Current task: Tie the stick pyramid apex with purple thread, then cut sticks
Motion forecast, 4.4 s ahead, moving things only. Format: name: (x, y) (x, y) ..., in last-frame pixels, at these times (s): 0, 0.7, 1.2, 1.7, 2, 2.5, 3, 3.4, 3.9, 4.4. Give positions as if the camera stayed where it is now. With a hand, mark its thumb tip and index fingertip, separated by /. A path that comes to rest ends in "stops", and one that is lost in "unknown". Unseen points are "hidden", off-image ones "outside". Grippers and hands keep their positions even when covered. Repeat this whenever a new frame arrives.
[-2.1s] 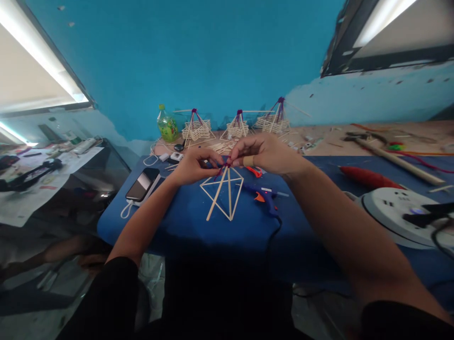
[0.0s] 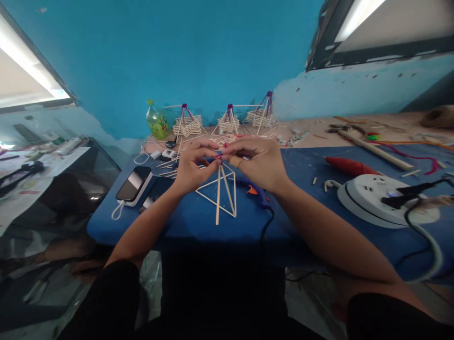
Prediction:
left hand: (223, 160)/(220, 160) (219, 157)/(219, 156) (214, 157)/(214, 159) (204, 154)/(200, 162) (208, 150)/(203, 156) (211, 151)/(203, 159) (206, 173)/(203, 176) (207, 168)/(210, 166) (220, 174)/(205, 185) (219, 171)/(217, 179)
right hand: (220, 155)/(220, 157) (218, 160)/(224, 163) (218, 159)/(219, 156) (229, 161)/(231, 162) (223, 159)/(231, 158) (219, 156)/(225, 156) (227, 169)/(229, 169) (224, 171)/(223, 171) (223, 170)/(220, 171) (223, 169)/(219, 170)

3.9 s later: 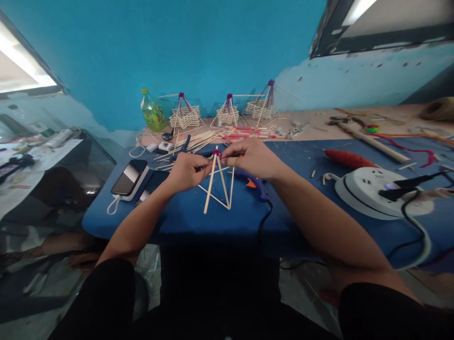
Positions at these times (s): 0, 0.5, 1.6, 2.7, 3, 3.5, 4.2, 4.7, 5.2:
wooden stick pyramid frame: (216, 180) (217, 180) (217, 174) (227, 111) (223, 115) (236, 116) (243, 123) (243, 127) (240, 129)
purple thread: (216, 152) (216, 152) (223, 146) (182, 134) (182, 138) (200, 144) (203, 148) (202, 149) (196, 146)
left hand: (219, 167)/(203, 179) (217, 164)/(215, 173) (222, 148)/(224, 148) (179, 130)/(176, 138) (185, 133)/(182, 140) (200, 143)/(196, 144) (206, 146)/(204, 146) (206, 147)/(203, 146) (201, 141)/(195, 144)
right hand: (222, 163)/(219, 164) (221, 162)/(218, 163) (229, 148)/(230, 147) (184, 139)/(186, 136) (193, 138)/(191, 137) (204, 141)/(200, 144) (209, 144)/(201, 147) (207, 145)/(201, 149) (201, 147)/(198, 142)

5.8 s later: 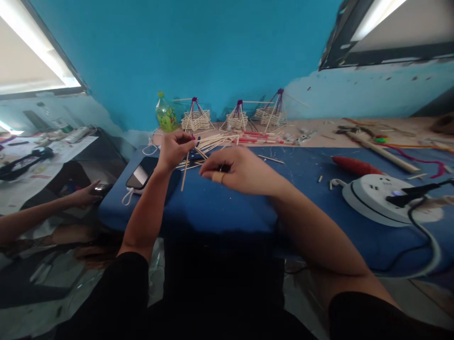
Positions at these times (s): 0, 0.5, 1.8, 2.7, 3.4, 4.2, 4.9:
wooden stick pyramid frame: (207, 162) (215, 172) (206, 171) stops
purple thread: (194, 144) (200, 141) (202, 142) (201, 141) (204, 145) stops
left hand: (197, 142)/(193, 142) (208, 146)/(198, 147) (203, 140)/(198, 141) (203, 140)/(197, 141) (203, 146)/(202, 145) stops
right hand: (204, 174)/(201, 178) (201, 144)/(196, 143) (205, 147)/(204, 144) (208, 148)/(205, 150) (204, 145)/(206, 146) (207, 142)/(199, 146) (208, 142)/(205, 144)

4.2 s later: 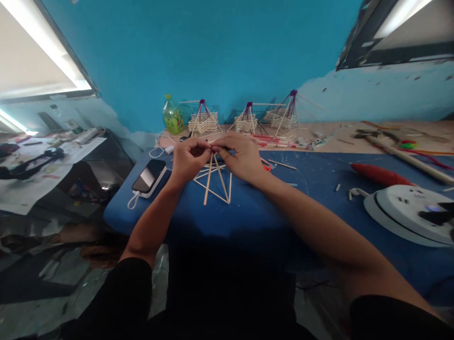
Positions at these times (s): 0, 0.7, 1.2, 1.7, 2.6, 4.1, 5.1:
wooden stick pyramid frame: (215, 176) (216, 174) (216, 174) (222, 168) (218, 169) (218, 180) (212, 178)
right hand: (216, 146)/(207, 149) (216, 146)/(214, 148) (220, 152)/(219, 149) (215, 147)/(215, 147) (212, 149)/(213, 149) (212, 146)/(219, 156) (221, 159)/(219, 166)

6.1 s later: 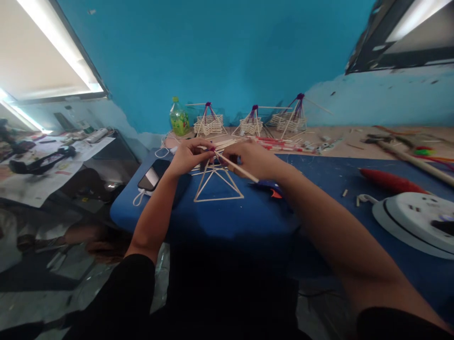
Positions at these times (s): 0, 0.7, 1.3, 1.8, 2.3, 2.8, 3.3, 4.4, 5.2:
wooden stick pyramid frame: (216, 180) (214, 177) (214, 171) (215, 173) (216, 174) (216, 175) (217, 178) (231, 185) (233, 176)
purple thread: (213, 148) (214, 148) (216, 147) (222, 151) stops
left hand: (217, 154)/(215, 150) (214, 145)/(211, 143) (216, 145)/(214, 143) (226, 153)/(217, 146) (227, 155)/(222, 146) (229, 155)/(223, 154) (229, 157)/(224, 155) (228, 156)/(223, 152) (225, 152)/(221, 150)
right hand: (227, 163)/(228, 168) (216, 153)/(215, 154) (222, 147)/(216, 149) (230, 146)/(221, 148) (231, 148)/(223, 153) (229, 148)/(223, 149) (232, 150)/(228, 151) (227, 152)/(230, 152) (222, 149)/(229, 145)

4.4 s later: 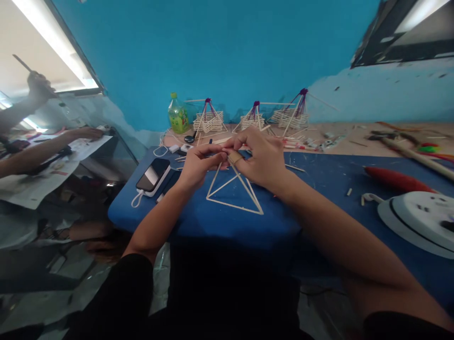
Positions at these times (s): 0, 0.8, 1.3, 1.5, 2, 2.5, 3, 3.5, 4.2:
wooden stick pyramid frame: (233, 186) (235, 176) (233, 174) (232, 174) (225, 172) (224, 169) (221, 168) (226, 172) (226, 177)
left hand: (229, 155)/(224, 151) (226, 151)/(222, 149) (225, 152)/(222, 147) (223, 149)/(221, 146) (229, 152)/(225, 149) (224, 147)/(220, 147) (224, 148)/(220, 150) (226, 152)/(221, 154) (230, 150)/(223, 158)
right hand: (229, 151)/(232, 152) (223, 148)/(230, 144) (222, 147)/(235, 142) (221, 149)/(233, 144) (224, 148)/(232, 147) (221, 151)/(224, 138) (222, 150)/(221, 149) (221, 155)/(218, 160) (226, 155)/(230, 150)

